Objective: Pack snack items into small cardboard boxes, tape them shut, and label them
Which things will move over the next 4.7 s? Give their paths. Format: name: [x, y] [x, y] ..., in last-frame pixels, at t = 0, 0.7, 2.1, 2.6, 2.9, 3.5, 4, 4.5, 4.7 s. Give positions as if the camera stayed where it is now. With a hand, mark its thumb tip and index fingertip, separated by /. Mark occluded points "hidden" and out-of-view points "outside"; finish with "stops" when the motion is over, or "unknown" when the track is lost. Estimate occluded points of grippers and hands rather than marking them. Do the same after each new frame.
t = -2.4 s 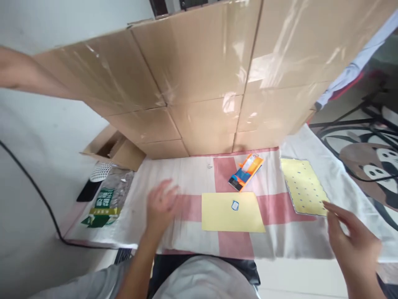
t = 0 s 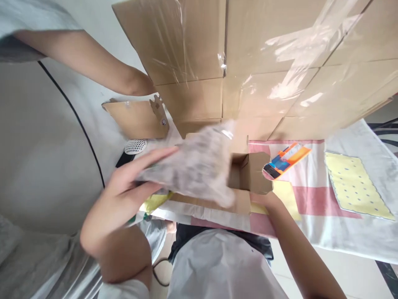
small cardboard box with tape marks: hidden hidden [213, 172] [219, 172] [219, 174] [221, 178] [226, 170] [222, 169] [219, 169]
clear and green snack bag: [190, 169] [224, 171] [222, 170] [222, 170] [222, 170] [222, 170] hidden hidden hidden
black smartphone: [123, 160] [123, 160] [123, 160] [123, 160] [123, 160] [123, 160] [123, 160] [123, 160] [133, 156]
left hand: [166, 176]/[177, 154] [214, 168]/[215, 161] [173, 158]/[173, 145] [171, 169]/[192, 159] [158, 165]/[183, 148] [167, 167]/[194, 157] [210, 163]/[205, 147] [199, 158]/[197, 145] [143, 150]/[137, 146]

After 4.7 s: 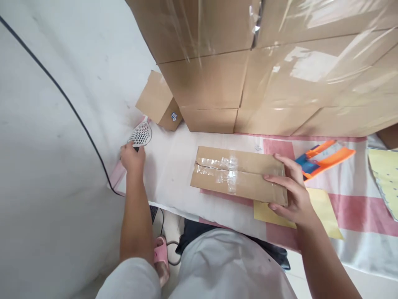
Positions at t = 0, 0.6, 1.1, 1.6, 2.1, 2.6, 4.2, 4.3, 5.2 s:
orange and blue tape dispenser: [322, 159] [322, 159] [322, 159] [312, 162] [289, 156] [385, 194] [353, 208] [367, 191] [321, 164]
black smartphone: [137, 149] [136, 156] [128, 152] [133, 158] stops
left hand: [147, 144]/[141, 139] [142, 150]/[132, 140] [140, 145]/[132, 137] [211, 179]/[222, 174] [223, 182]/[226, 173] [345, 240]/[327, 202] [338, 242]/[331, 247] [340, 247]/[332, 250] [308, 239]/[309, 236]
right hand: [263, 203]/[263, 178] [266, 198]/[263, 174] [263, 199]/[260, 175] [326, 153]/[331, 155] [293, 155]/[294, 159] [389, 218]/[382, 217] outside/[360, 197] outside/[372, 193] [311, 231]/[306, 234]

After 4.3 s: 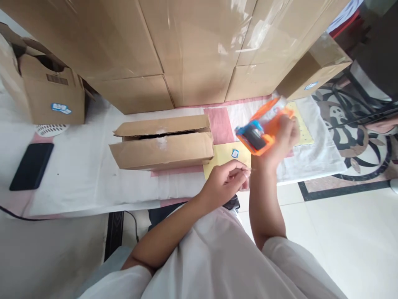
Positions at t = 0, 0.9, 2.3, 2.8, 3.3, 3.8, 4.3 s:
small cardboard box with tape marks: [164, 144] [164, 144] [165, 141] [163, 143] [162, 143] [195, 140] outside
orange and blue tape dispenser: [264, 128] [240, 119] stops
yellow sheet with small dot labels: [302, 126] [302, 126] [302, 126] [302, 126] [302, 126] [302, 126] [342, 66]
left hand: [249, 171]/[246, 176] [220, 172]/[224, 170] [178, 168]/[183, 156] [184, 171]/[184, 156] [186, 173]/[184, 155] [196, 190]/[201, 194] [335, 94]/[336, 85]
right hand: [279, 122]/[267, 129] [221, 165]/[216, 167] [182, 128]/[189, 97] [177, 140]/[194, 118] [191, 137]/[201, 110] [220, 173]/[243, 137] [382, 212]/outside

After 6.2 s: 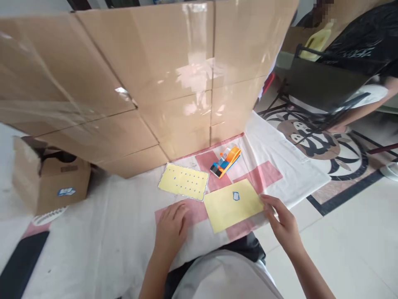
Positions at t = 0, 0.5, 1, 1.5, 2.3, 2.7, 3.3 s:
left hand: [181, 216]/[187, 213] [46, 227]/[46, 216] [46, 176]/[55, 181] [112, 234]/[83, 254] [152, 223]/[131, 236] [150, 228]/[141, 235] [145, 234]/[139, 245]
right hand: [265, 207]/[261, 201] [182, 249]/[174, 256] [177, 248]/[168, 256] [117, 248]/[101, 258] [161, 217]/[156, 228] [193, 163]/[194, 168] [203, 162]/[203, 167]

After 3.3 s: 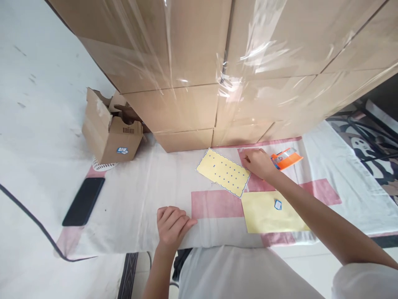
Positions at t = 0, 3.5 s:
small cardboard box with blue sticker: [113, 129] [201, 198]
left hand: [194, 215]/[188, 222] [133, 176]/[132, 173]
right hand: [250, 159]/[249, 164] [237, 237]/[228, 232]

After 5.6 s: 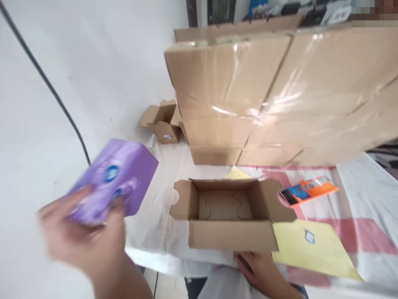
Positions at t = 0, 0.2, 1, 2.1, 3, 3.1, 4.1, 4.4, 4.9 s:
orange and blue tape dispenser: [308, 191] [308, 191] [308, 191] [308, 191] [317, 206] [324, 212] [341, 228] [338, 232] [333, 240]
small cardboard box with blue sticker: [230, 212] [230, 212] [230, 212] [232, 203] [226, 204] stops
purple tissue pack: hidden [186, 204] [221, 204] hidden hidden hidden hidden hidden hidden
right hand: [239, 259]/[236, 261] [242, 263]/[239, 264] [281, 236]/[284, 207] [321, 217]/[318, 208] [333, 215]/[326, 220] [337, 223]/[333, 228] [369, 225]/[348, 229] [372, 234]/[349, 237] [367, 239]/[350, 247]

